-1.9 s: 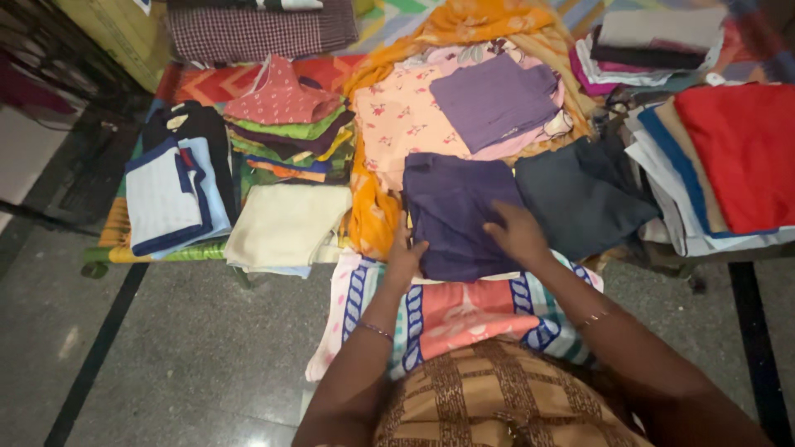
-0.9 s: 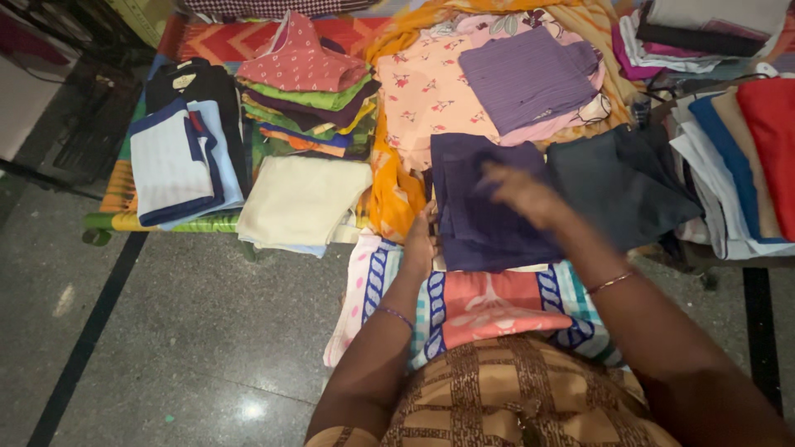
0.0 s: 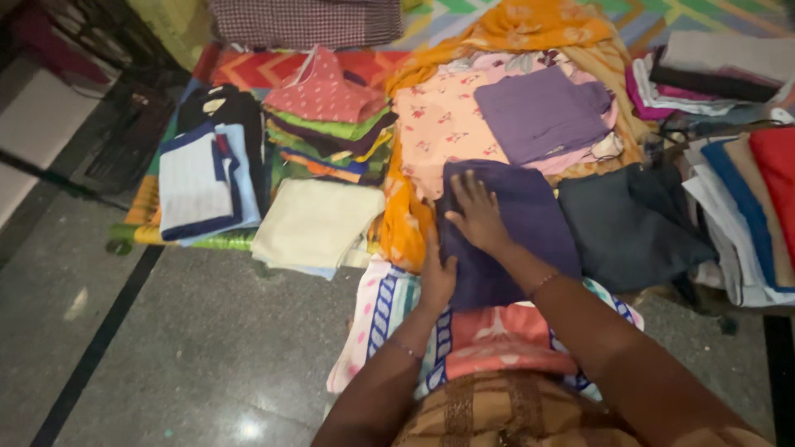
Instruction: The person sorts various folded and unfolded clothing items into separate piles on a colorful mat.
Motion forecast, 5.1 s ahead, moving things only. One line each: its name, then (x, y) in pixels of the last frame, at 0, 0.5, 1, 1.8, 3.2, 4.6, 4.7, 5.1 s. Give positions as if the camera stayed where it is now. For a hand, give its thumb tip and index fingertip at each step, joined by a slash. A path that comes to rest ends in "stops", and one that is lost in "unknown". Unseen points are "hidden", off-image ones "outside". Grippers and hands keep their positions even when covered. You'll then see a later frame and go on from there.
dark navy folded garment: (509, 233) (500, 294) stops
light purple striped folded garment: (542, 114) (542, 114) (540, 108) (622, 103) (488, 236) (502, 227) stops
left hand: (454, 258)/(430, 228) (499, 226)/(483, 191) (489, 233)/(477, 199) (492, 232)/(486, 208) (440, 219)/(431, 203) (497, 228)/(488, 196) (493, 223)/(482, 191) (487, 219)/(478, 191)
right hand: (448, 216)/(457, 179) (486, 168)/(485, 162) (497, 144)/(500, 125) (704, 58)/(684, 55) (541, 267)/(538, 240) (528, 225)/(529, 209) (544, 220)/(548, 205) (507, 237)/(511, 212)

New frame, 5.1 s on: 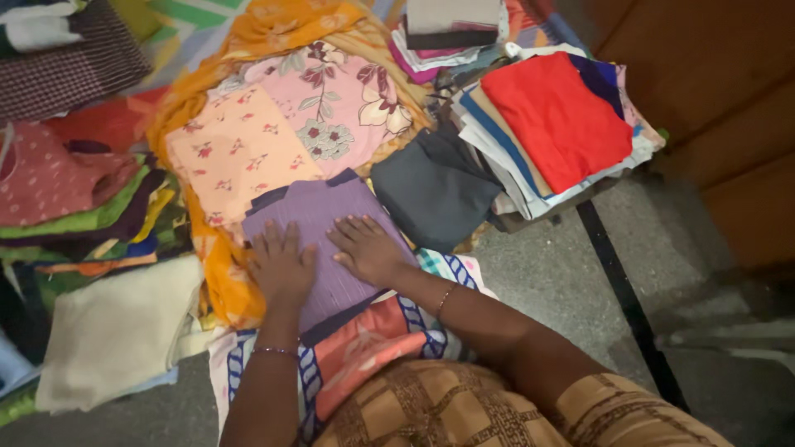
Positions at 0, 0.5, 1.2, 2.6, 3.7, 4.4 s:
peach floral garment: (238, 155) (238, 155) (238, 155) (242, 159) (353, 202) (400, 257)
left hand: (313, 248)/(293, 223) (302, 252)/(279, 230) (249, 233)/(243, 236) (238, 231)/(239, 235) (227, 233)/(292, 202) (320, 293)/(348, 267)
right hand: (337, 258)/(332, 231) (338, 257)/(333, 228) (336, 264)/(329, 236) (299, 182)/(310, 182) (406, 136)/(394, 126) (462, 189)/(455, 172)

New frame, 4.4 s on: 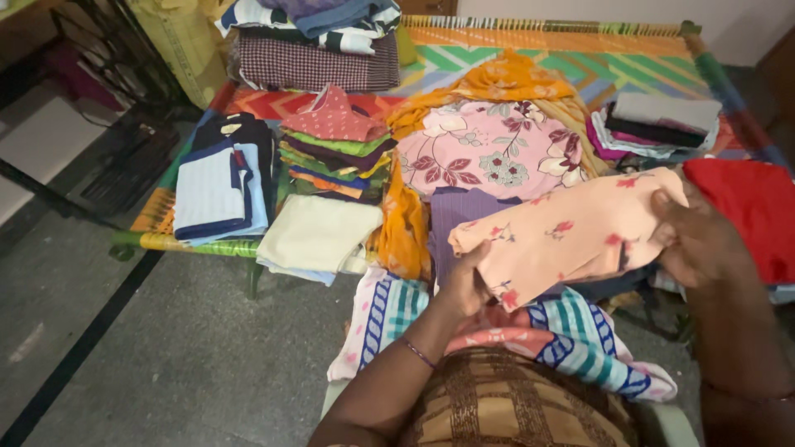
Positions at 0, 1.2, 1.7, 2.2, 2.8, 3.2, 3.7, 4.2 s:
peach floral garment: (569, 233) (512, 201) (491, 253) (490, 249) (488, 251) (485, 254) (485, 251) (489, 257)
left hand: (484, 243)/(506, 241) (454, 205)/(458, 199) (447, 297)/(445, 278) (443, 300)/(446, 281) (446, 288)/(448, 279) (446, 293)/(451, 281) (445, 286)/(441, 266) (444, 289)/(449, 272)
right hand: (654, 193)/(650, 181) (602, 207)/(598, 194) (554, 283)/(560, 273) (446, 284)/(447, 252) (549, 238)/(542, 234) (482, 255)/(474, 240) (452, 286)/(454, 247) (516, 230)/(514, 220)

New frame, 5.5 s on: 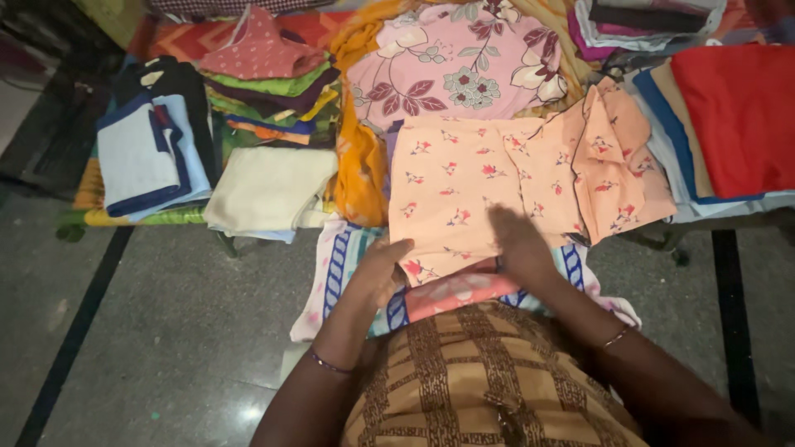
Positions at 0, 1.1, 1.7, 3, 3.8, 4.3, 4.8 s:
peach floral garment: (515, 186) (499, 193) (475, 188) (489, 197) (492, 201) (488, 209) (503, 195)
left hand: (409, 241)/(420, 232) (393, 164)/(362, 165) (351, 182)/(338, 170) (462, 207)/(468, 186) (450, 209)/(458, 200) (490, 260)/(514, 241) (426, 153)/(449, 150)
right hand: (493, 249)/(489, 208) (534, 208)/(536, 189) (591, 194)/(594, 192) (555, 185)/(565, 171) (543, 188)/(558, 176) (557, 189)/(564, 166) (473, 205)/(470, 160)

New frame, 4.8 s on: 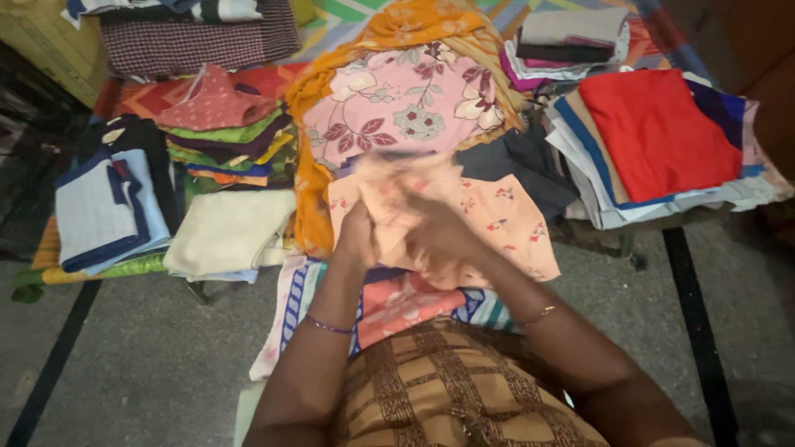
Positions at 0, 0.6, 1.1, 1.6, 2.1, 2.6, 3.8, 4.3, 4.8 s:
peach floral garment: (441, 221) (429, 232) (428, 237) (412, 225) (363, 162) (458, 92) outside (408, 232) (411, 277)
left hand: (365, 190)/(387, 185) (337, 217)/(336, 202) (313, 224)/(302, 213) (431, 223)/(411, 178) (262, 24)/outside outside outside (341, 338)/(364, 322) (346, 408)/(370, 378)
right hand: (414, 233)/(409, 193) (511, 216)/(541, 212) (518, 198)/(530, 185) (463, 157)/(473, 108) (462, 76)/(487, 56) outside outside (503, 317)/(487, 300) (526, 385)/(510, 361)

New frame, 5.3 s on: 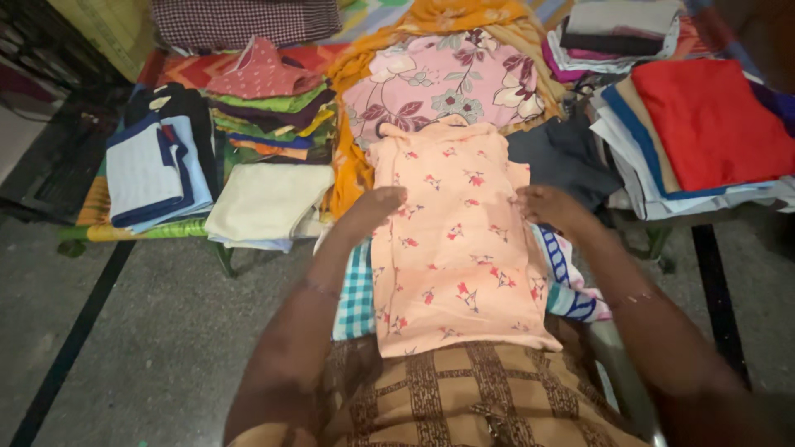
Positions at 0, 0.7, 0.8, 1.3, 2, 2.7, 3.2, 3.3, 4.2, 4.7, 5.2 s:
peach floral garment: (457, 238) (453, 244) (456, 236) (459, 204) (456, 242) (452, 225) (451, 238) (454, 235) (460, 237) (451, 224) (454, 216)
left hand: (403, 200)/(402, 193) (413, 155)/(403, 148) (413, 151)/(409, 140) (402, 166)/(403, 141) (403, 186)/(388, 164) (404, 315)/(417, 289) (400, 353)/(407, 329) (402, 347)/(408, 328) (391, 224)/(396, 223) (430, 296)/(439, 257) (440, 287)/(428, 252)
right hand: (524, 200)/(517, 199) (488, 154)/(485, 164) (488, 146)/(481, 149) (556, 159)/(564, 122) (503, 171)/(507, 161) (523, 319)/(499, 277) (536, 332)/(518, 305) (545, 320)/(525, 297) (534, 213)/(522, 204) (479, 291)/(464, 245) (527, 253)/(504, 243)

